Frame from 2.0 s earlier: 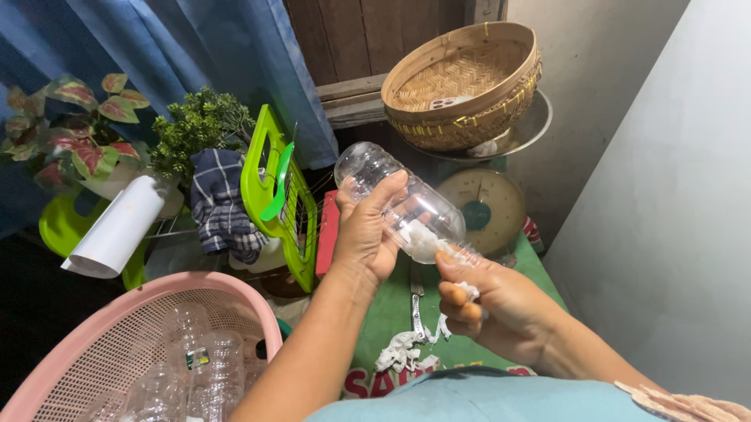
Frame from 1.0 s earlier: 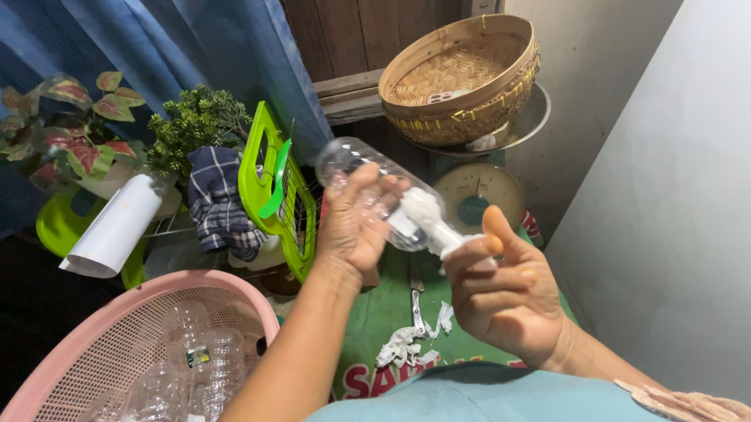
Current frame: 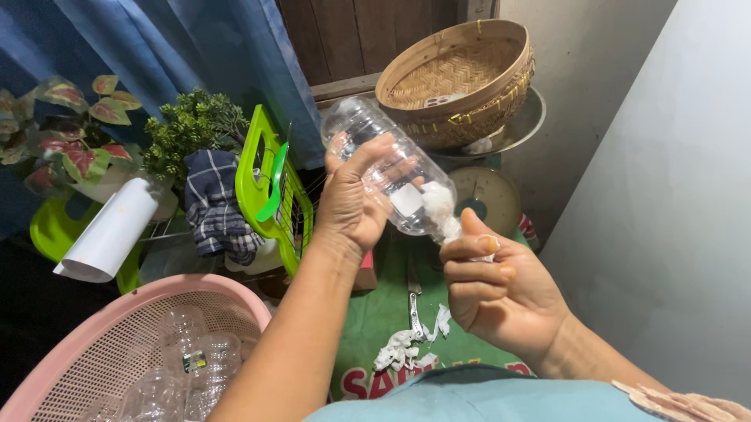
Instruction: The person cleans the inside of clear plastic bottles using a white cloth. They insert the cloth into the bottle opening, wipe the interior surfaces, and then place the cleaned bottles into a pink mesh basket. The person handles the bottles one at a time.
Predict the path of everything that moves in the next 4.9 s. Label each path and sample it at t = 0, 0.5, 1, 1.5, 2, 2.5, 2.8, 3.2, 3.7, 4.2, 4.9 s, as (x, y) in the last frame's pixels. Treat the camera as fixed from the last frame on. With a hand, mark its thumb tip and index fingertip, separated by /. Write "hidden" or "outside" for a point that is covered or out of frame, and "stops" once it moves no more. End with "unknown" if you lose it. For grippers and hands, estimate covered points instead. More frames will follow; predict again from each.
clear plastic bottle with green label: (390, 168) (384, 175) (400, 183) (386, 179) (382, 169) (395, 171) (404, 180) (400, 174) (382, 173) (377, 169) (404, 176)
crumpled white wiping tissue: (445, 216) (443, 241) (459, 222) (467, 241) (452, 243) (515, 219) (506, 204) (487, 218) (468, 247) (459, 248) (439, 245)
left hand: (387, 146)/(355, 123) (383, 157)/(338, 133) (388, 161)/(385, 151) (385, 158)/(348, 140) (376, 146)/(357, 125) (380, 149)/(373, 141) (396, 152)/(387, 145) (396, 157)/(362, 131) (374, 157)/(336, 134) (369, 153)/(341, 131) (404, 153)/(372, 125)
right hand: (470, 212)/(494, 247) (456, 257)/(444, 269) (539, 193)/(540, 246) (472, 226)/(479, 238) (469, 225)/(445, 256) (538, 227)/(552, 245) (532, 220)/(559, 240) (489, 232)/(525, 247) (463, 255)/(459, 258) (466, 253)/(454, 251) (417, 296)/(392, 286)

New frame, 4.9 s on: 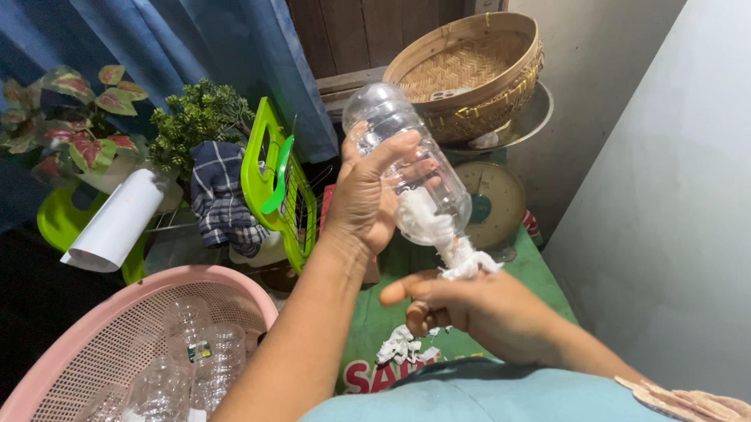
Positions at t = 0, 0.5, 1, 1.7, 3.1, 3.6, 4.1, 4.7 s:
clear plastic bottle with green label: (408, 166) (439, 143) (432, 144) (418, 155) (442, 142) (426, 158) (422, 159) (357, 173)
crumpled white wiping tissue: (444, 236) (464, 218) (464, 205) (449, 229) (481, 214) (464, 225) (471, 216) (456, 242)
left hand: (409, 142)/(377, 116) (455, 120)/(405, 73) (414, 140)/(373, 100) (433, 133)/(376, 98) (425, 143)/(393, 103) (437, 147)/(408, 103) (415, 156)/(399, 110) (351, 157)/(329, 138)
right hand: (421, 285)/(396, 276) (514, 237)/(558, 280) (480, 206)/(524, 268) (471, 228)/(524, 280) (477, 213)/(507, 275) (475, 236)/(547, 278) (475, 225)/(539, 270) (459, 249)/(433, 259)

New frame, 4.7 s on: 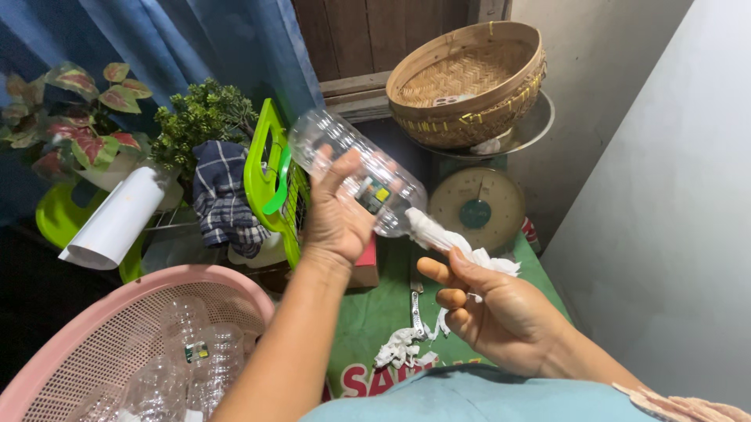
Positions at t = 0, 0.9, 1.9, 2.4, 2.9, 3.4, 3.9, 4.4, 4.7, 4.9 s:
clear plastic bottle with green label: (360, 175) (442, 232) (455, 180) (445, 149) (449, 139) (446, 152) (432, 171) (443, 169) (462, 158) (465, 165)
crumpled white wiping tissue: (458, 245) hidden (403, 258) (414, 261) (416, 250) (421, 245) (421, 254) (417, 247) (420, 237) (427, 240)
left hand: (356, 158)/(333, 139) (396, 197)/(435, 200) (401, 248)/(401, 227) (415, 256)/(415, 230) (420, 264)/(432, 235) (416, 269)/(432, 232) (419, 271)/(429, 233) (413, 262)/(427, 228) (418, 251)/(432, 215) (424, 252)/(442, 220)
right hand: (461, 252)/(435, 261) (428, 246)/(437, 209) (448, 192)/(450, 142) (406, 195)/(527, 83) (418, 182)/(517, 76) (419, 188)/(530, 85) (415, 202)/(494, 110) (436, 202)/(524, 131) (438, 206)/(537, 121) (447, 200)/(506, 138)

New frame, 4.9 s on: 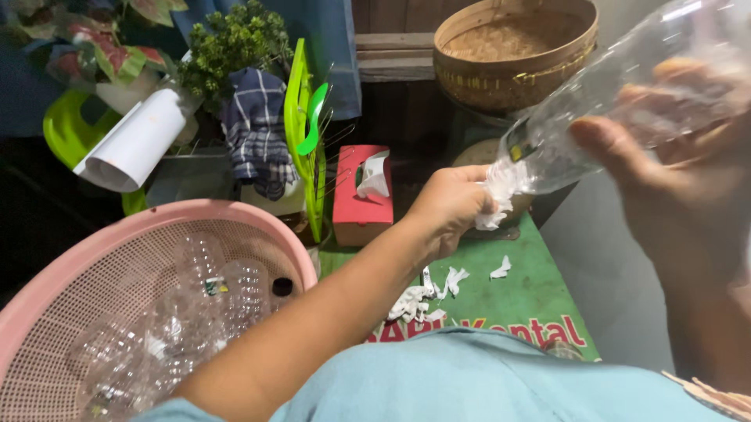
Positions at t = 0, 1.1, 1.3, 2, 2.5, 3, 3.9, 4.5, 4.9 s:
clear plastic bottle with green label: (616, 100) (641, 90) (650, 80) (600, 109) (604, 104) (615, 99) (611, 105) (593, 121) (612, 133)
crumpled white wiping tissue: (496, 196) (490, 200) (493, 201) (496, 205) (499, 206) (494, 209) (495, 209) (489, 212) (484, 201)
left hand: (493, 206)/(513, 178) (490, 214)/(510, 184) (490, 213)/(508, 182) (491, 219)/(506, 188) (492, 220)/(505, 189) (493, 220)/(504, 188) (492, 220)/(505, 188) (493, 205)/(505, 189) (479, 201)/(477, 177)
right hand: (585, 136)/(674, 74) (607, 138)/outside (604, 132)/outside (579, 137)/(694, 43) (582, 121)/(716, 33) (596, 117)/(727, 38) (595, 121)/(719, 43) (652, 100)/(689, 63) (690, 113)/(699, 83)

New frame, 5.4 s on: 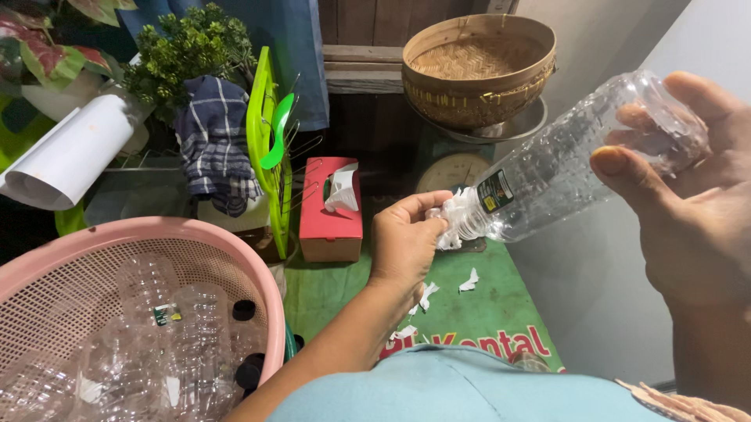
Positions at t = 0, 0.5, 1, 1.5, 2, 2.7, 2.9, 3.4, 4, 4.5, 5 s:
clear plastic bottle with green label: (581, 158) (596, 137) (584, 153) (536, 177) (497, 193) (501, 194) (502, 199) (528, 205) (621, 190) (655, 191) (673, 199)
crumpled white wiping tissue: (449, 223) (457, 217) (453, 224) (428, 235) (411, 247) (411, 249) (414, 250) (424, 249) (446, 245) (452, 238) (462, 237)
left hand: (446, 221)/(450, 196) (446, 225)/(450, 201) (447, 229)/(451, 207) (422, 241)/(424, 219) (406, 252)/(408, 232) (410, 253)/(411, 231) (413, 253)/(416, 232) (428, 252)/(433, 230) (469, 248)/(468, 223) (485, 242)/(479, 216) (500, 241)/(492, 212)
right hand: (623, 163)/(691, 102) (626, 149)/(700, 89) (610, 160)/(685, 100) (549, 182)/(607, 131) (506, 199)/(558, 144) (507, 205)/(563, 148) (512, 208)/(564, 151) (538, 216)/(588, 167) (634, 209)/(696, 155) (664, 211)/(729, 157) (681, 223)/(744, 165)

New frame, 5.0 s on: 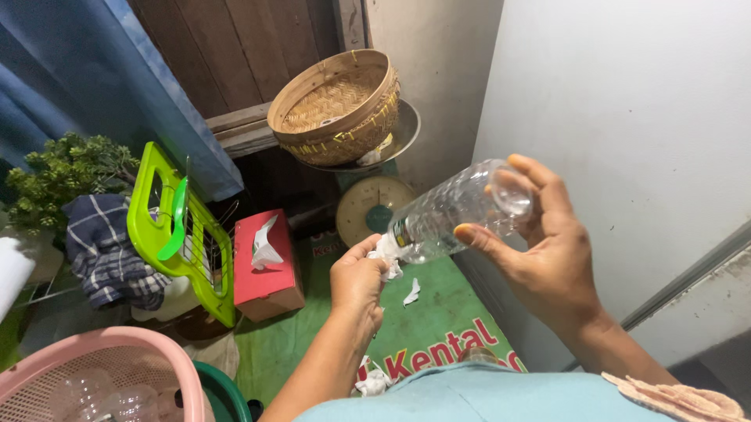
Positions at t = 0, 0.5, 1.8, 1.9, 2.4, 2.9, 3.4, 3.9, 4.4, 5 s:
clear plastic bottle with green label: (460, 212) (452, 222) (449, 213) (443, 218) (432, 239) (377, 268) (198, 343) (131, 367) (143, 361) (147, 366)
crumpled white wiping tissue: (388, 254) (386, 260) (347, 283) (345, 289) (348, 344) stops
left hand: (386, 265)/(380, 237) (384, 271)/(381, 241) (338, 302)/(334, 280) (335, 309)/(333, 287) (330, 290)/(333, 283) (299, 284)/(289, 264) (72, 383)/(45, 371) (38, 413)/(24, 395) outside outside
right hand: (466, 234)/(509, 164) (461, 243)/(502, 170) (517, 204)/(497, 219) (507, 205)/(487, 223) (495, 219)/(473, 246) (447, 264)/(430, 256) (233, 380)/(255, 323) (110, 405)/(180, 349) outside/(202, 352) outside/(201, 409)

